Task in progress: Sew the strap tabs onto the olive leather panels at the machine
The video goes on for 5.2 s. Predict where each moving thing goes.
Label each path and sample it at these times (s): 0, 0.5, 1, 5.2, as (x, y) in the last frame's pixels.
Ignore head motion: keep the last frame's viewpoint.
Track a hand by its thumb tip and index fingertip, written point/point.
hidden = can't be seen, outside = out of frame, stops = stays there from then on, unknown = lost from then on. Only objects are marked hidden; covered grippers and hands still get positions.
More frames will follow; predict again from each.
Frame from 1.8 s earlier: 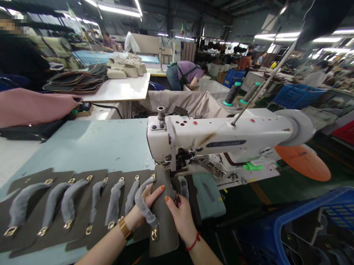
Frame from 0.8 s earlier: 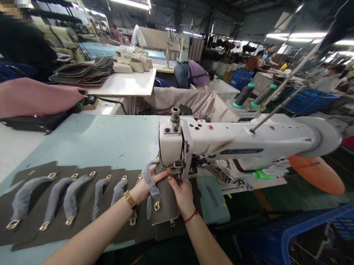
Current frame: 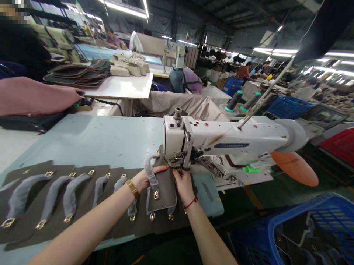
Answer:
olive leather panel with wrapped handle: (162, 180) (157, 174) (156, 175) (155, 170)
small metal thread snips: (180, 173) (178, 174) (178, 174) (177, 189)
left hand: (168, 168)/(169, 168) (169, 166)/(173, 161) (169, 167)/(173, 161) (167, 162)/(170, 154)
right hand: (174, 170)/(173, 177) (172, 171)/(168, 181) (172, 170)/(168, 179) (170, 185)/(167, 185)

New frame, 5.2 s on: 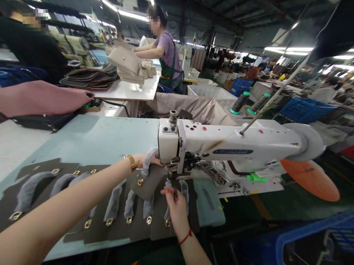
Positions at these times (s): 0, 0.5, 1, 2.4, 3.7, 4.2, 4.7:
olive leather panel with wrapped handle: (152, 174) (158, 179) (159, 180) (158, 176) (160, 178) (165, 183) (165, 183)
small metal thread snips: (175, 194) (175, 185) (176, 185) (175, 183) (178, 185) (188, 177) (188, 178)
left hand: (165, 165)/(169, 157) (165, 168)/(167, 164) (165, 168)/(165, 167) (164, 170)/(166, 169) (164, 171)/(165, 168) (168, 176)/(168, 173) (170, 176)/(168, 172)
right hand: (168, 190)/(165, 189) (167, 181)/(165, 185) (169, 180)/(166, 185) (167, 180)/(165, 185) (171, 183)/(170, 190) (180, 176)/(184, 186) (180, 177)/(185, 186)

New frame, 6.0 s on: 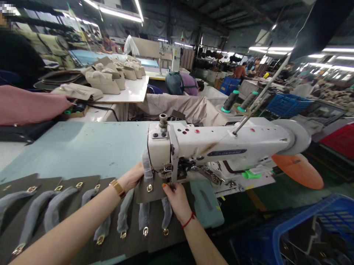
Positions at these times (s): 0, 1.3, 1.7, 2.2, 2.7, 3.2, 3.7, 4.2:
olive leather panel with wrapped handle: (153, 175) (150, 171) (148, 167) (143, 170) (139, 179) (136, 179) (129, 185) (132, 195)
small metal thread snips: (172, 187) (173, 188) (173, 186) (174, 192) (172, 190) (165, 183) (167, 185) (171, 186)
left hand: (158, 166)/(158, 161) (160, 186)/(159, 198) (158, 179)/(154, 193) (159, 178)/(159, 189) (144, 198)/(142, 193) (146, 182)/(154, 171) (147, 188)/(156, 176) (154, 193)/(157, 177)
right hand: (163, 185)/(164, 194) (165, 185)/(164, 198) (165, 181)/(162, 188) (166, 188)/(162, 194) (167, 183)/(162, 194) (158, 177)/(154, 186) (160, 180)/(156, 186) (163, 183)/(160, 189)

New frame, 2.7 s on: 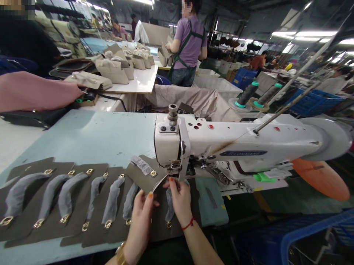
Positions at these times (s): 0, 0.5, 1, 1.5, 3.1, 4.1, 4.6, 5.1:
olive leather panel with wrapped handle: (145, 172) (141, 172) (135, 177) (137, 187) (140, 173) (135, 177) stops
small metal thread snips: (178, 185) (170, 178) (172, 180) (176, 182) (177, 179) (177, 179) (181, 192) (181, 193)
left hand: (149, 191)/(147, 185) (151, 175)/(160, 165) (153, 182)/(161, 170) (159, 188)/(162, 172) (159, 165)/(156, 165) (164, 173)/(163, 183) (164, 172)/(159, 185) (164, 172)/(159, 184)
right hand: (172, 178)/(166, 189) (163, 171)/(159, 180) (166, 175)/(161, 180) (169, 178)/(165, 184) (169, 172)/(165, 181) (169, 174)/(165, 183) (174, 186)/(169, 195) (173, 187)/(168, 196)

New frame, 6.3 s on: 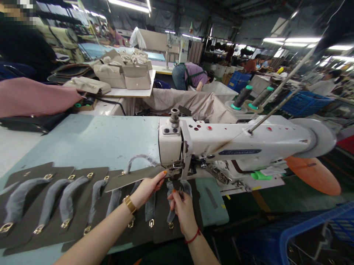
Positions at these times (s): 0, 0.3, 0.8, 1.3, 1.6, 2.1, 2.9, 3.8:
olive leather panel with wrapped handle: (136, 177) (136, 177) (136, 176) (136, 176) (136, 175) (134, 183) (144, 193) (153, 217)
small metal thread snips: (181, 195) (183, 198) (188, 217) (190, 213) (190, 213) (190, 214) (176, 183) (177, 182)
left hand: (166, 172)/(161, 184) (165, 172)/(159, 185) (166, 172)/(160, 185) (166, 171)/(160, 184) (166, 170)/(161, 183) (166, 170)/(164, 183) (156, 195)/(159, 193) (171, 173)/(174, 173)
right hand: (174, 189)/(169, 199) (175, 191)/(172, 201) (182, 208)/(181, 220) (184, 207)/(183, 218) (184, 206)/(182, 217) (184, 207)/(182, 217) (170, 179)/(167, 189) (169, 179)/(168, 186)

